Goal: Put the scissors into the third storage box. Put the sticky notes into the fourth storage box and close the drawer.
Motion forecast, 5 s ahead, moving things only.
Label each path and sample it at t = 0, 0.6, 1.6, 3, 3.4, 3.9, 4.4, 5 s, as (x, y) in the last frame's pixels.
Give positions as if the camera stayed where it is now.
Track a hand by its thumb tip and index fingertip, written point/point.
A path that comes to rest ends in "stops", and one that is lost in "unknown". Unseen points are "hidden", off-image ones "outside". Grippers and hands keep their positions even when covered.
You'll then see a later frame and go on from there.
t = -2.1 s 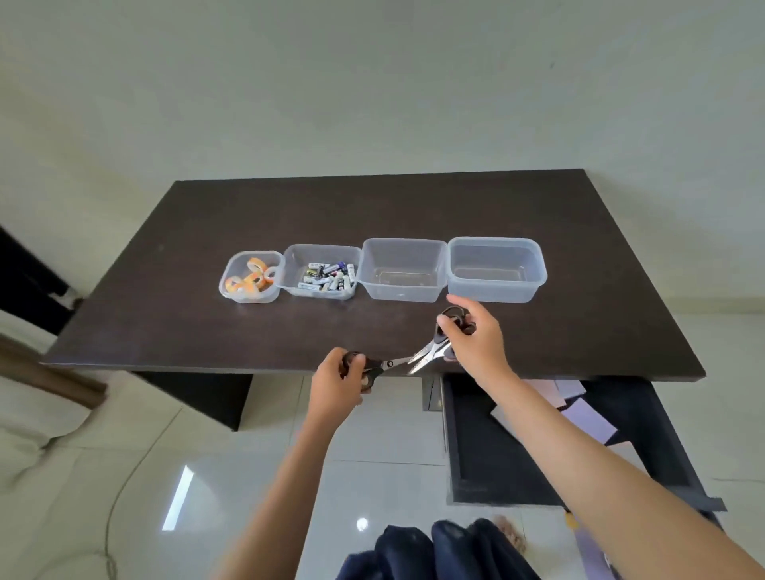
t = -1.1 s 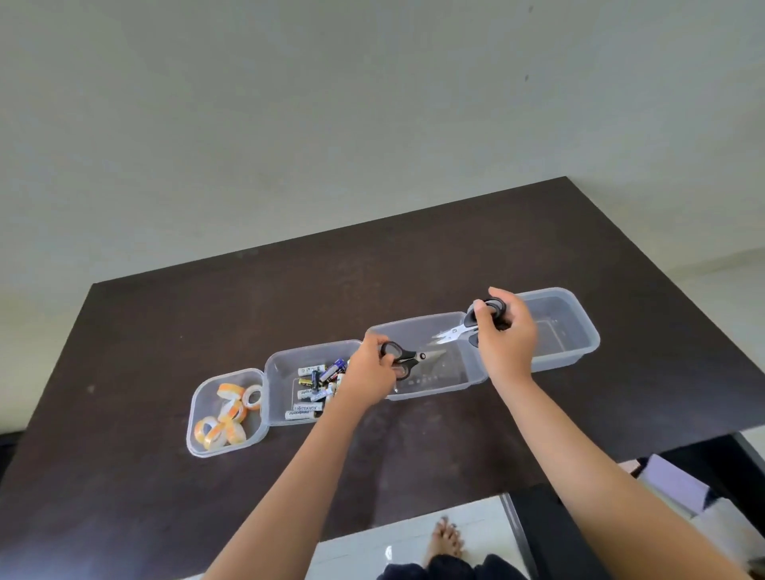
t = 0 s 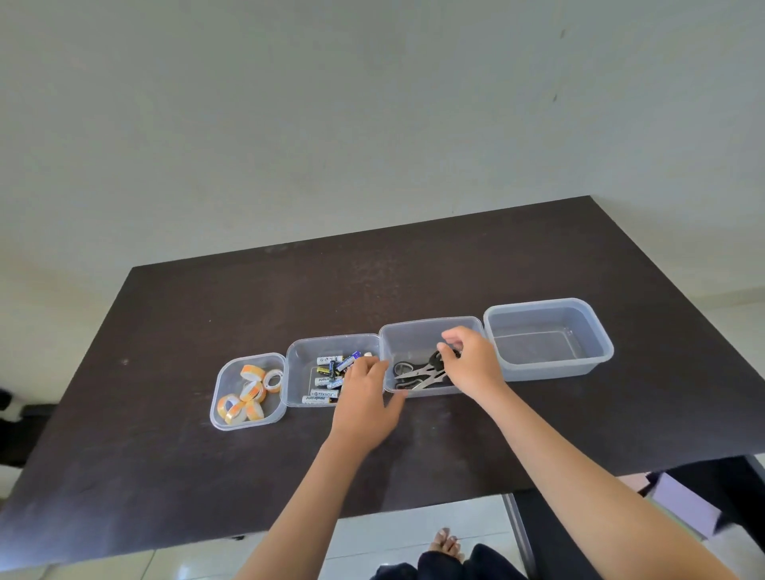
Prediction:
yellowish sticky note pad: outside outside (682, 520) outside outside outside outside outside
green sticky note pad with printed backing: (739, 550) (739, 550) (723, 568) (688, 530) (688, 549) (684, 534) (660, 511) (680, 497)
left hand: (404, 388)/(388, 357) outside/(528, 530) (612, 527)/(577, 491) (604, 531)/(645, 538) (614, 530)/(653, 527) (615, 506)/(608, 495) (619, 517)/(621, 527) (639, 544)/(628, 506)
right hand: (443, 342)/(443, 334) (594, 541)/(578, 523) (732, 574)/(714, 544) (694, 499)/(680, 496) (674, 520)/(660, 509) (667, 517)/(659, 511) (673, 542)/(657, 521) (697, 495)/(685, 460)

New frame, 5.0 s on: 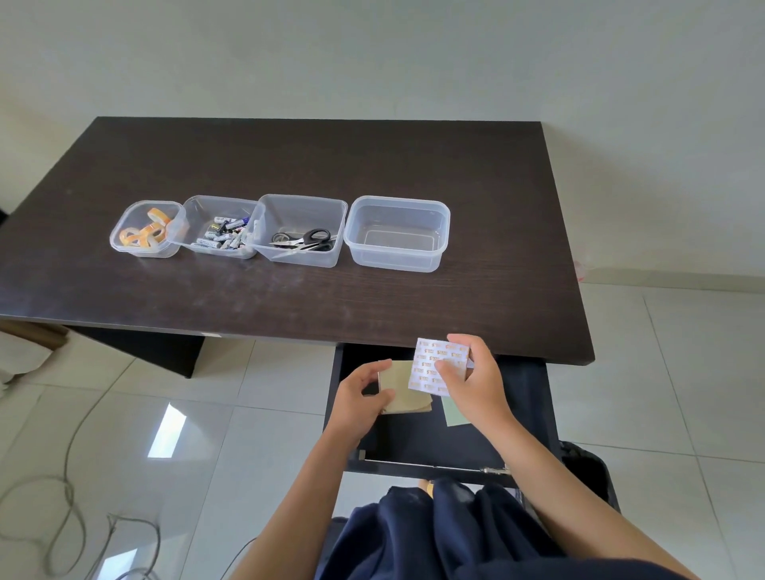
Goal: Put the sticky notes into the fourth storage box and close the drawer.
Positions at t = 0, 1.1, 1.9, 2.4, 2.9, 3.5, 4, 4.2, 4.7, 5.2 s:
yellowish sticky note pad: (402, 389) (404, 387) (405, 382) (411, 392) (406, 413) (400, 411) (401, 412) (401, 414) (409, 416) (412, 406)
green sticky note pad with printed backing: (438, 366) (421, 365) (419, 367) (416, 385) (403, 408) (398, 405) (399, 407) (398, 408) (407, 409) (410, 400)
light green sticky note pad: (454, 411) (454, 411) (454, 411) (454, 411) (454, 411) (454, 411) (459, 403) (460, 405) (471, 415) (457, 386)
purple sticky note pad: (488, 390) (488, 390) (488, 390) (488, 390) (478, 388) (507, 383) (512, 394) stops
left hand: (393, 391)/(393, 362) (414, 403)/(403, 357) (411, 402)/(399, 351) (399, 389)/(399, 370) (386, 406)/(387, 390) (380, 407)/(381, 391) (380, 409)/(381, 392) (381, 411)/(382, 394) (390, 412)/(391, 396) (394, 401)/(393, 386)
right hand: (442, 362)/(448, 338) (420, 382)/(426, 368) (410, 373)/(432, 357) (413, 388)/(425, 375) (469, 417)/(472, 396) (465, 409)/(487, 394) (457, 417)/(477, 387) (456, 417)/(478, 381) (469, 401)/(474, 388) (465, 377)/(462, 366)

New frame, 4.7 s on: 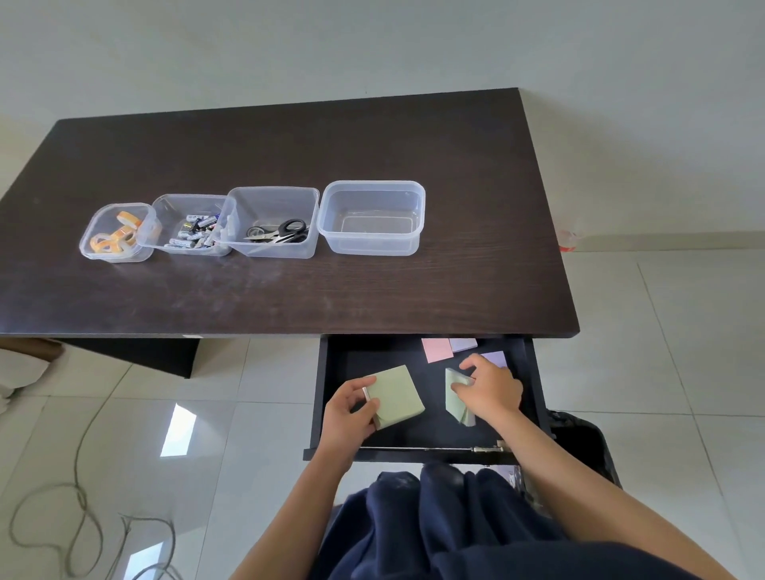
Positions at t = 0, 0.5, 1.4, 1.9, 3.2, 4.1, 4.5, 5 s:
yellowish sticky note pad: (396, 402) (398, 392) (390, 395) (399, 394) (379, 407) (343, 402) (368, 397) (380, 393)
green sticky note pad with printed backing: (393, 396) (395, 386) (377, 387) hidden hidden hidden hidden hidden
light green sticky note pad: (459, 396) (441, 369) (405, 372) (399, 384) (373, 396) (337, 390) (362, 386) (371, 391)
pale lilac sticky note pad: (463, 344) (463, 344) (463, 344) (463, 344) (438, 371) (440, 396) (405, 358) (387, 372)
pink sticky note pad: (436, 349) (436, 349) (436, 349) (436, 349) (415, 388) (406, 410) stops
left hand: (376, 400)/(376, 383) (380, 388)/(378, 374) (383, 385)/(375, 363) (384, 386)/(383, 370) (358, 404)/(359, 389) (324, 400)/(324, 386) (350, 391)/(349, 376) (368, 384)/(366, 372)
right hand: (457, 382)/(461, 368) (448, 359)/(445, 349) (410, 382)/(418, 346) (401, 392)/(416, 352) (424, 412)/(432, 394) (443, 395)/(445, 384) (411, 372)/(416, 366) (383, 403)/(388, 364)

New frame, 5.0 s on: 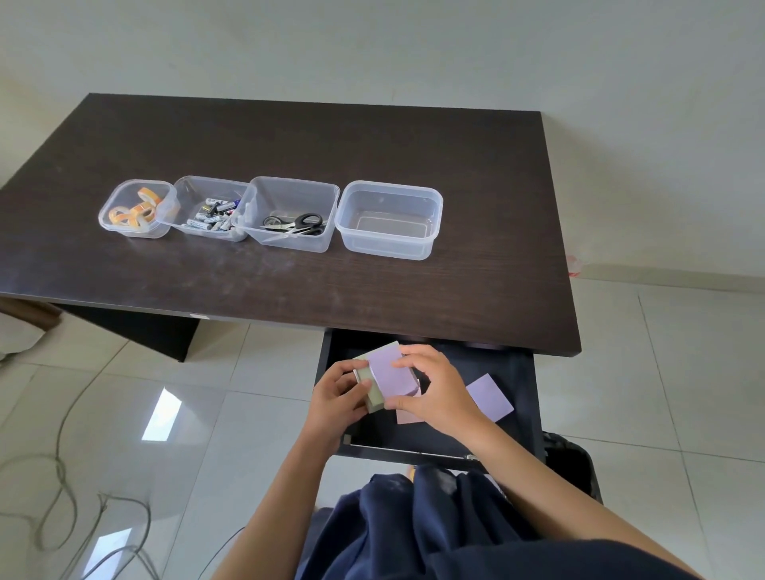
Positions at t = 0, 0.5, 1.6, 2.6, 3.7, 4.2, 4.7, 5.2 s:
yellowish sticky note pad: (381, 390) (386, 395) (358, 423) (350, 434) (382, 414) (390, 409) (399, 404) (396, 417)
light green sticky note pad: (373, 386) (398, 387) (366, 394) (357, 403) (388, 404) (403, 368) (417, 370) (419, 377)
pale lilac sticky note pad: (391, 370) (386, 377) (342, 392) (333, 404) (360, 386) (354, 376) hidden hidden
pink sticky note pad: (408, 416) (408, 416) (409, 402) (406, 409) (384, 371) (377, 378) (388, 373) (391, 384)
left hand: (370, 380)/(369, 368) (367, 384)/(368, 378) (332, 392)/(325, 398) (322, 405)/(318, 409) (355, 383)/(350, 376) (354, 376)/(352, 365) (370, 372)/(365, 360) (376, 386)/(376, 369)
right hand: (384, 400)/(392, 362) (379, 407)/(388, 366) (407, 424)/(419, 386) (409, 428)/(395, 374) (390, 382)/(395, 358) (383, 395)/(393, 359) (387, 392)/(404, 354) (400, 390)/(404, 364)

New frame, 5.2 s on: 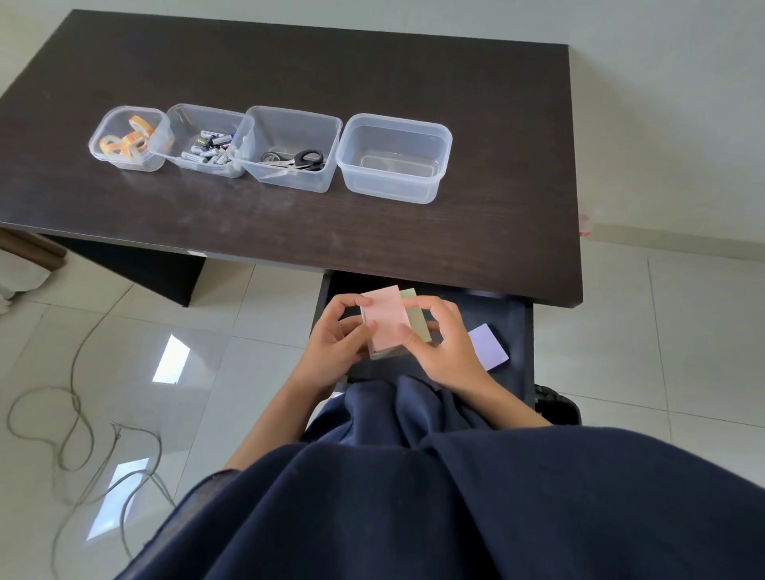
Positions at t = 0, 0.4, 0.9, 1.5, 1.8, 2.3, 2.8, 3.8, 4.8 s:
yellowish sticky note pad: (390, 354) (381, 366) (377, 363) (382, 357) (379, 342) (375, 317) (370, 291) (364, 151) (366, 183)
light green sticky note pad: (415, 317) (395, 334) (389, 332) hidden hidden hidden (393, 267) (379, 116) (377, 156)
pink sticky note pad: (385, 318) (369, 335) (363, 332) (365, 332) (360, 327) hidden hidden hidden hidden
purple sticky note pad: (486, 347) (480, 341) (462, 355) (389, 315) (379, 311) (379, 294) (365, 245) (351, 111) (354, 146)
left hand: (372, 324)/(372, 307) (354, 341)/(355, 325) (349, 336)/(349, 321) (368, 331)/(363, 303) (365, 323)/(356, 291) (369, 306)/(357, 274) (352, 255)/(348, 229) (332, 168)/(339, 144) (335, 165)/(333, 148)
right hand: (395, 327)/(401, 303) (466, 357)/(469, 335) (467, 355)/(455, 343) (391, 317)/(391, 290) (371, 324)/(389, 278) (380, 301)/(387, 261) (368, 252)/(374, 216) (359, 116)/(369, 89) (361, 147)/(400, 134)

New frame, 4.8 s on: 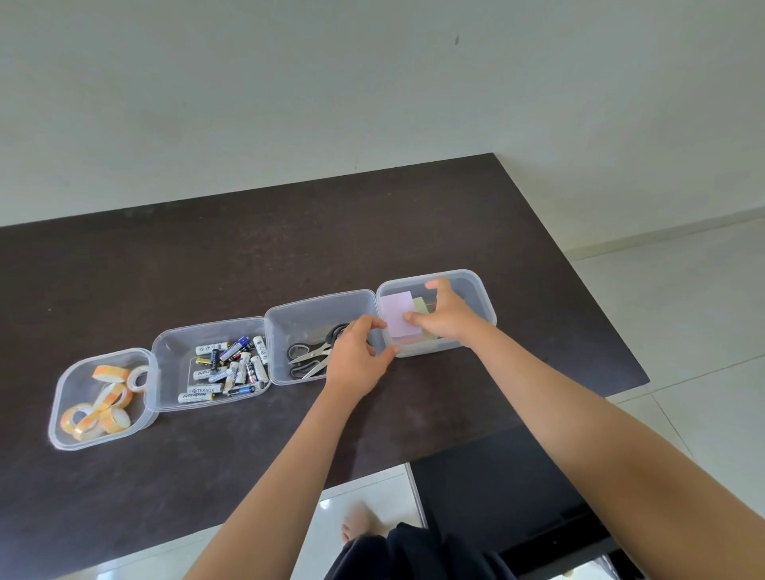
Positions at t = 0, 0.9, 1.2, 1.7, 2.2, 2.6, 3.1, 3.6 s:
black desk drawer: (508, 496) (508, 496) (508, 496) (527, 474) (514, 446) (503, 431) (502, 430) (498, 422)
left hand: (396, 346)/(385, 327) (468, 518)/(443, 482) outside outside (454, 552)/(452, 532) (435, 490)/(431, 469) (432, 475)/(413, 451) (421, 466)/(402, 450)
right hand: (406, 313)/(429, 283) (519, 483)/(516, 467) outside/(614, 552) (574, 569)/(634, 546) (547, 512)/(612, 498) (518, 455)/(576, 439) (512, 443)/(576, 427) (508, 430)/(562, 414)

